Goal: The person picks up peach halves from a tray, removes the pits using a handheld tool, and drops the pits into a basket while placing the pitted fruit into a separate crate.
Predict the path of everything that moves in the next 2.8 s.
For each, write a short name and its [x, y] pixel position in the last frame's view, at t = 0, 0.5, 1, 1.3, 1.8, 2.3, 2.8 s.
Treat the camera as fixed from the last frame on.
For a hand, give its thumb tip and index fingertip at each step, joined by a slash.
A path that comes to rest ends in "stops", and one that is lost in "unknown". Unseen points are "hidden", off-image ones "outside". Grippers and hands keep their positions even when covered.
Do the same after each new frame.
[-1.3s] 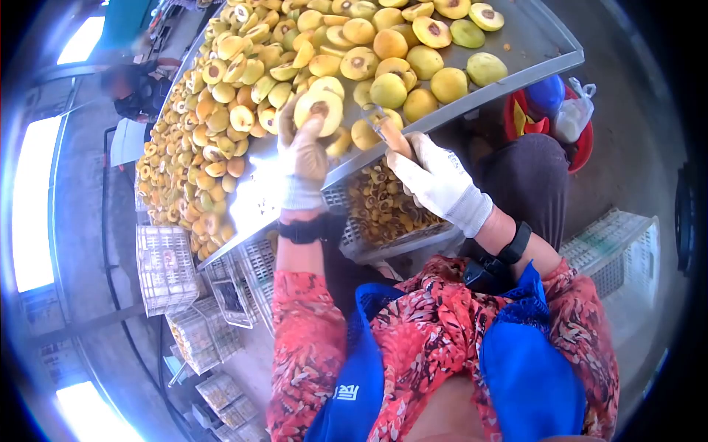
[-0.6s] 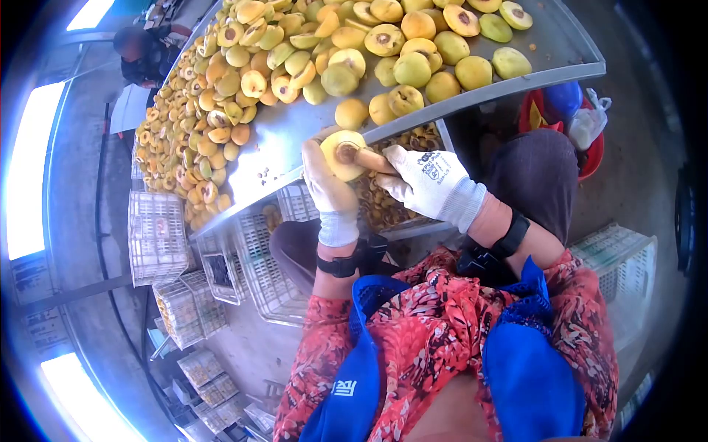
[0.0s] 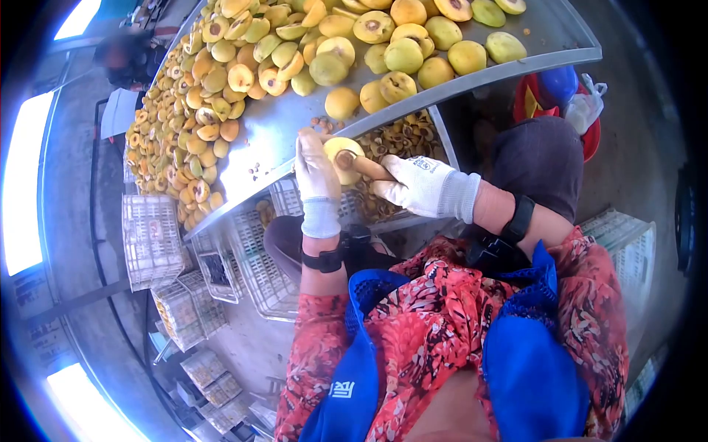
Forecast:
yellow peach half: [343, 160] [342, 152] [340, 161] [339, 158] [353, 169] [355, 186] [337, 176]
wooden-handled pitting tool: [367, 167] [366, 167] [366, 167] [364, 173] [372, 182] [372, 201] [355, 202]
left hand: [309, 134]/[322, 130] [313, 131]/[310, 129] [319, 130]/[331, 135] [330, 151]/[322, 134] [341, 147]/[350, 140] [325, 161]/[350, 158] [291, 160]/[330, 144]
right hand: [380, 186]/[392, 175] [373, 185]/[387, 177] [378, 185]/[391, 172] [366, 190]/[381, 203] [378, 199]/[391, 198] [382, 213]/[393, 229] [364, 213]/[375, 231]

